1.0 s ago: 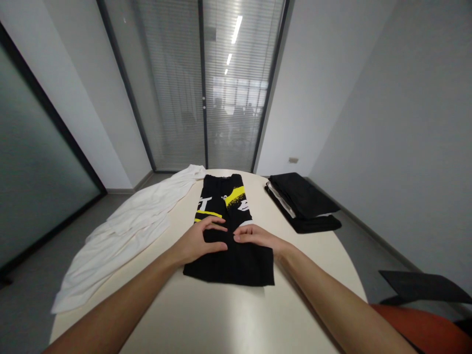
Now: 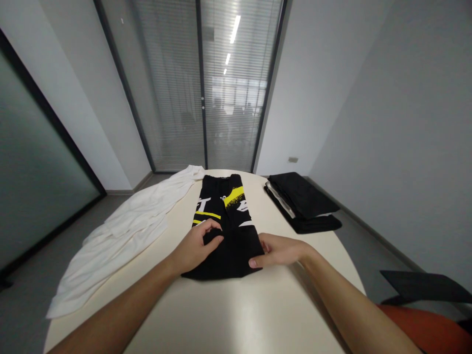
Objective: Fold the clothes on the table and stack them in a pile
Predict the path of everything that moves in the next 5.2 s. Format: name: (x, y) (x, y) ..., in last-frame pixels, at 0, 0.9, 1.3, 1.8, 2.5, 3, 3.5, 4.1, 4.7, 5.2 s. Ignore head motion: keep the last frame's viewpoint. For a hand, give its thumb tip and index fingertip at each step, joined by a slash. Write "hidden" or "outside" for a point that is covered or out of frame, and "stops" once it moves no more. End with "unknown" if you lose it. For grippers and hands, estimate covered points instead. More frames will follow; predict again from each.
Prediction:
black T-shirt with yellow and white print: (223, 230) (223, 230) (221, 230) (223, 260) (225, 224) (222, 223) (223, 224) (223, 227) (222, 228) (224, 257)
left hand: (222, 236)/(222, 233) (225, 238)/(226, 232) (208, 246)/(211, 220) (207, 253)/(208, 261) (206, 217)/(212, 204) (206, 212)/(209, 199) (206, 217)/(207, 204) (208, 224)/(209, 209) (203, 240)/(201, 223) (198, 279)/(208, 250)
right hand: (251, 267)/(243, 264) (224, 255)/(218, 236) (227, 251)/(221, 238) (237, 315)/(235, 313) (232, 198)/(227, 196) (225, 196)/(223, 193) (236, 200)/(235, 193) (240, 214)/(240, 195) (245, 262)/(239, 254) (250, 314)/(246, 305)

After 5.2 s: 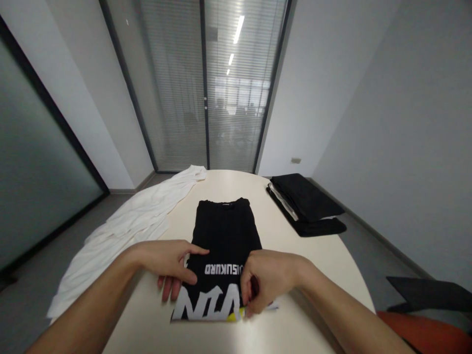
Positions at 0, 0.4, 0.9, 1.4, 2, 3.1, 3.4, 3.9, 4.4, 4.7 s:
black T-shirt with yellow and white print: (225, 260) (225, 261) (224, 262) (225, 256) (225, 248) stops
left hand: (198, 282)/(209, 252) (203, 217)/(203, 211) (208, 219)/(207, 205) (207, 206)/(204, 193) (202, 209)/(203, 199) (220, 232)/(223, 216) (221, 234)/(222, 216) (206, 216)/(204, 206) (200, 211)/(199, 206) (201, 211)/(199, 212)
right hand: (251, 320)/(247, 311) (252, 220)/(252, 213) (250, 223)/(242, 220) (248, 209)/(245, 201) (247, 207)/(243, 197) (224, 247)/(220, 222) (227, 237)/(229, 215) (239, 218)/(242, 207) (244, 210)/(247, 200) (243, 206)/(247, 206)

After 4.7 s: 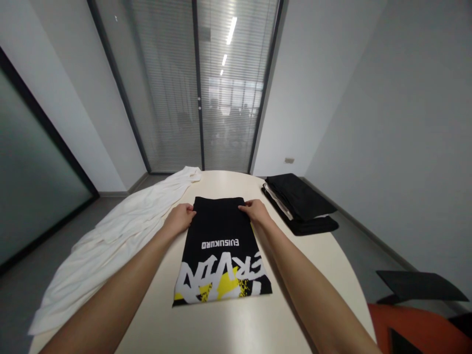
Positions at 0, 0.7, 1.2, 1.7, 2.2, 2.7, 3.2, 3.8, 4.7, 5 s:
black T-shirt with yellow and white print: (221, 251) (220, 236) (221, 240) (222, 256) stops
left hand: (196, 213)/(195, 214) (200, 204)/(200, 199) (197, 210)/(197, 203) (186, 257)/(194, 247) (188, 275)/(199, 260) (189, 285)/(204, 257) (190, 278)/(199, 278) (205, 259)/(207, 258) (211, 276)/(220, 235) (208, 262)/(214, 230)
right hand: (239, 207)/(243, 207) (241, 197)/(245, 191) (245, 209)/(247, 203) (259, 267)/(261, 252) (265, 290)/(239, 258) (257, 275)/(241, 260) (237, 280)/(229, 259) (241, 281)/(235, 284) (221, 263)/(221, 233) (225, 256)/(223, 228)

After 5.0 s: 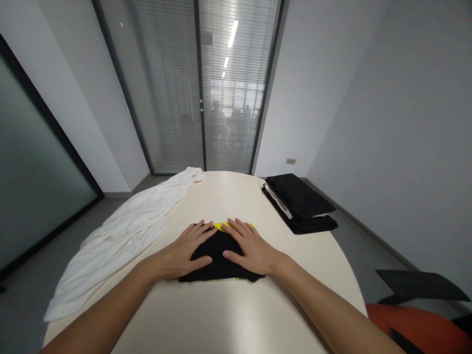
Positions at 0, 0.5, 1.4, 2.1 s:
black T-shirt with yellow and white print: (221, 253) (222, 252) (224, 253) (224, 242)
left hand: (210, 257)/(216, 228) (200, 236)/(200, 220) (203, 224)/(203, 217) (200, 216)/(204, 212)
right hand: (225, 251)/(223, 225) (237, 231)/(235, 221) (245, 232)/(242, 225) (249, 230)/(241, 220)

